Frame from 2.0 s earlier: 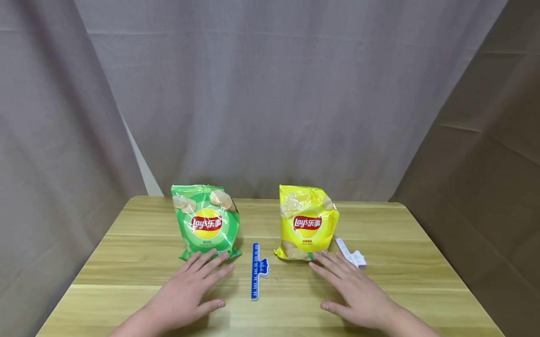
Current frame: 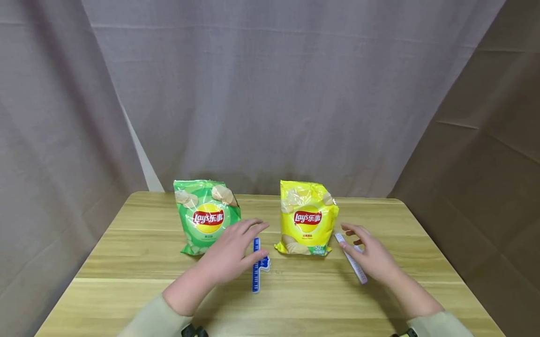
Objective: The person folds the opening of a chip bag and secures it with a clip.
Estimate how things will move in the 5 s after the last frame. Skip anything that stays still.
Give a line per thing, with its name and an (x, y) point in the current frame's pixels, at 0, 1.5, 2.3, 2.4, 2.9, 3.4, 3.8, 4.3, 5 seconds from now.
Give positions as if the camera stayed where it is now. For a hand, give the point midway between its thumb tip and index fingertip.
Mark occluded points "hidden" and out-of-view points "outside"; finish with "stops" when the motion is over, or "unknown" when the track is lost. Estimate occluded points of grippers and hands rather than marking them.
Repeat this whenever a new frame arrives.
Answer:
left hand: (278, 236) (312, 196) (317, 189) stops
right hand: (348, 233) (348, 213) (342, 217) stops

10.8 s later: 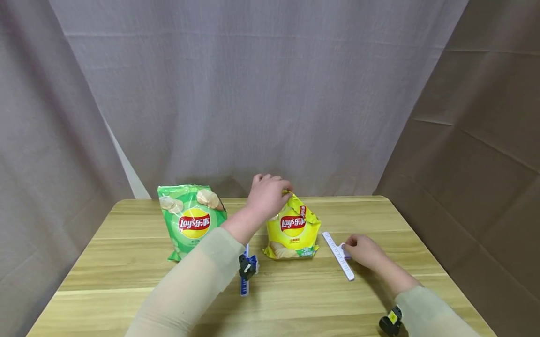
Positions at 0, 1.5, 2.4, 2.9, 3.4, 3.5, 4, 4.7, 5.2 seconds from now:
light purple bag clip: (340, 255) (343, 252) (344, 237) (340, 231) (334, 221) (332, 220) (322, 216) stops
right hand: (353, 246) (353, 240) (356, 230) (353, 224) (348, 215) (346, 213) (338, 212) (334, 211) (332, 214)

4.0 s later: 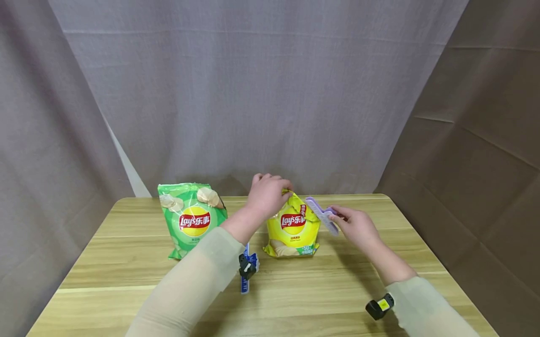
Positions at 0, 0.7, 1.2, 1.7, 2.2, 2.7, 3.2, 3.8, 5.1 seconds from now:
light purple bag clip: (322, 214) (319, 215) (319, 216) (316, 216) (311, 215) (313, 213) (312, 211) (310, 211) (307, 213)
right hand: (339, 210) (334, 210) (333, 212) (329, 211) (325, 210) (328, 210) (327, 208) (323, 206) (319, 205)

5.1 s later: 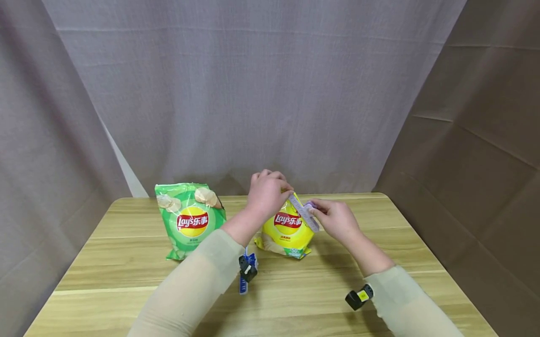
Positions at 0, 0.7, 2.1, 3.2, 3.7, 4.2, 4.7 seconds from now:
yellow Lay's chip bag: (287, 222) (292, 222) (299, 220) stops
light purple bag clip: (305, 213) (308, 210) (312, 204) (307, 200) stops
left hand: (301, 191) (303, 192) (304, 188) (300, 186) (300, 187) (297, 188) (288, 202)
right hand: (318, 204) (320, 202) (323, 199) (319, 201) (320, 201) (323, 202) (327, 213)

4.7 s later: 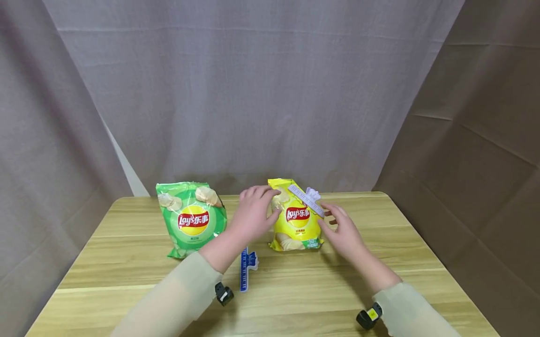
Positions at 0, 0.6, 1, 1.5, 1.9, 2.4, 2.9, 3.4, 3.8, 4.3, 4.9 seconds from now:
left hand: (289, 201) (266, 231) (250, 239) (235, 236) (222, 234) (211, 219) (205, 193) (206, 184) stops
right hand: (327, 211) (328, 234) (329, 240) (314, 242) (297, 243) (275, 242) (254, 230) (243, 220) (236, 217) stops

